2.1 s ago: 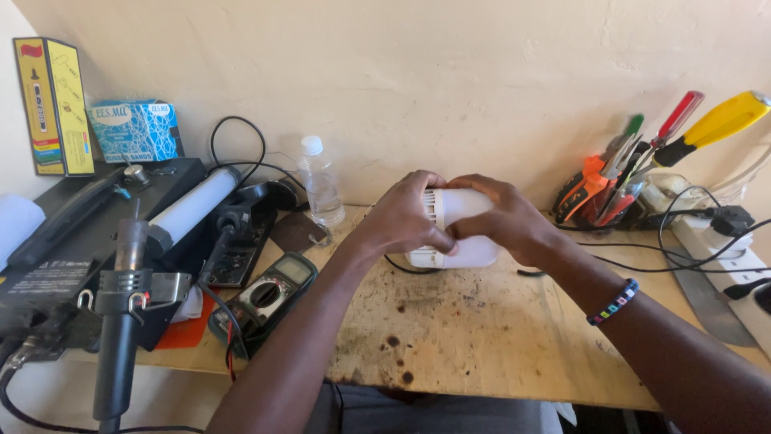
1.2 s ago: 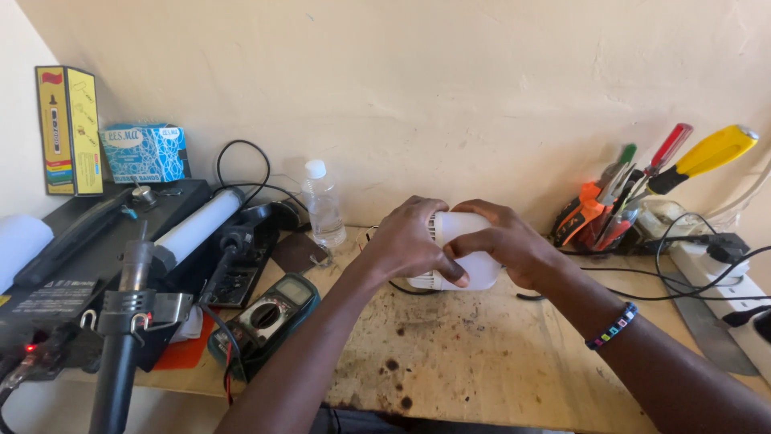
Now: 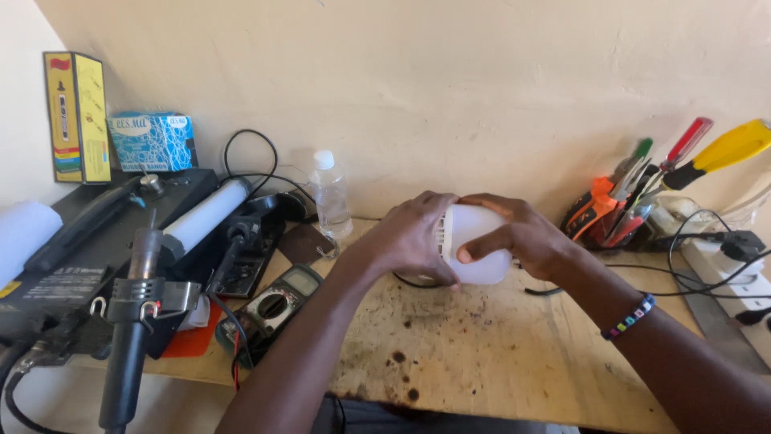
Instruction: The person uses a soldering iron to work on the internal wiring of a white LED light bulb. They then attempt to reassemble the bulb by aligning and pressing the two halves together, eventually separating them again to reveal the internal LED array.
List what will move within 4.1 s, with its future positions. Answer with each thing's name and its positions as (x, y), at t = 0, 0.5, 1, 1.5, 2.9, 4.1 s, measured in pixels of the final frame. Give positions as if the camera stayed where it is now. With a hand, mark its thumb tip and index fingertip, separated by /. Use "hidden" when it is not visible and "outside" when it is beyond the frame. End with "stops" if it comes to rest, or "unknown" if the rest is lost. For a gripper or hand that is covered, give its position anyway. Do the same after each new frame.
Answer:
frosted white bulb dome: (479, 245) (480, 243) (472, 221) (477, 209) (517, 253) (512, 222)
white ribbed bulb base with LED plate: (435, 244) (435, 239) (431, 236) (424, 230) (417, 205) (409, 193)
left hand: (456, 295)/(457, 201) (453, 287)/(448, 201) (458, 276)/(438, 194) (446, 265)/(425, 190) (429, 202)/(418, 178) (405, 170)/(409, 171)
right hand: (452, 261)/(444, 206) (458, 256)/(455, 199) (461, 201)/(475, 176) (466, 214)/(477, 154) (529, 206)/(502, 212) (437, 245)/(430, 245)

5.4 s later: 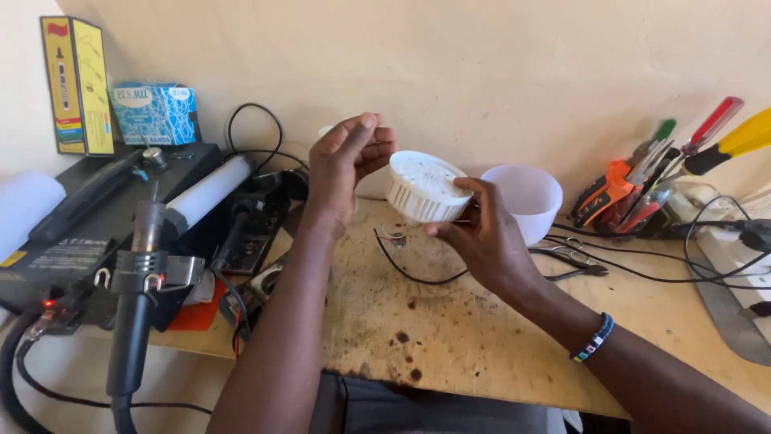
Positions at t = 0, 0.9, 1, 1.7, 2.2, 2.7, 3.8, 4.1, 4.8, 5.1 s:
white ribbed bulb base with LED plate: (428, 189) (424, 203) (423, 202) (426, 206) (428, 210) (429, 214) (426, 216) (423, 214) (424, 221) (423, 226)
left hand: (368, 118)/(380, 118) (406, 142)/(422, 178) (407, 142)/(422, 177) (411, 149)/(424, 175) (409, 143)/(433, 162) (411, 147)/(436, 163) (408, 145)/(438, 163) (398, 140)/(437, 161) (416, 152)/(439, 171) (415, 152)/(440, 177)
right hand: (426, 226)/(461, 180) (421, 233)/(455, 199) (419, 235)/(455, 199) (418, 244)/(461, 187) (417, 254)/(457, 185) (424, 258)/(464, 194) (436, 248)/(466, 197) (436, 249)/(465, 201) (463, 246)/(459, 200) (473, 243)/(459, 195)

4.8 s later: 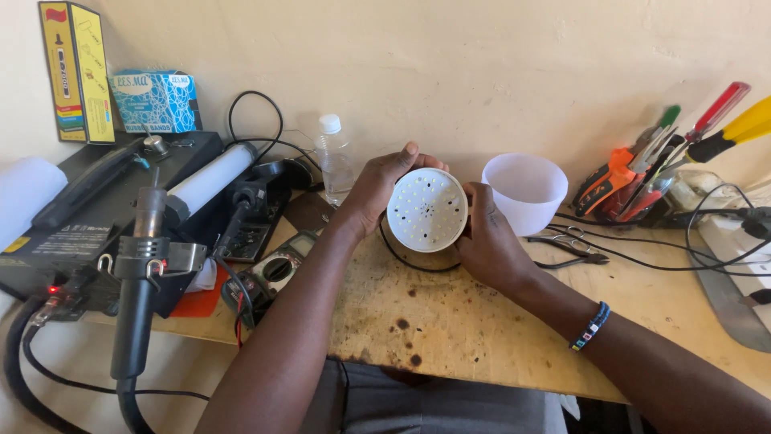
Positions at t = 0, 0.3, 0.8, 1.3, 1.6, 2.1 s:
left hand: (419, 139)/(442, 160) (417, 139)/(442, 165) (411, 136)/(446, 170) (404, 134)/(447, 172) (387, 132)/(447, 172) (387, 133)/(439, 167)
right hand: (464, 235)/(461, 188) (475, 232)/(461, 184) (487, 178)/(478, 171) (441, 217)/(440, 198) (456, 199)/(469, 210) (490, 187)/(488, 184)

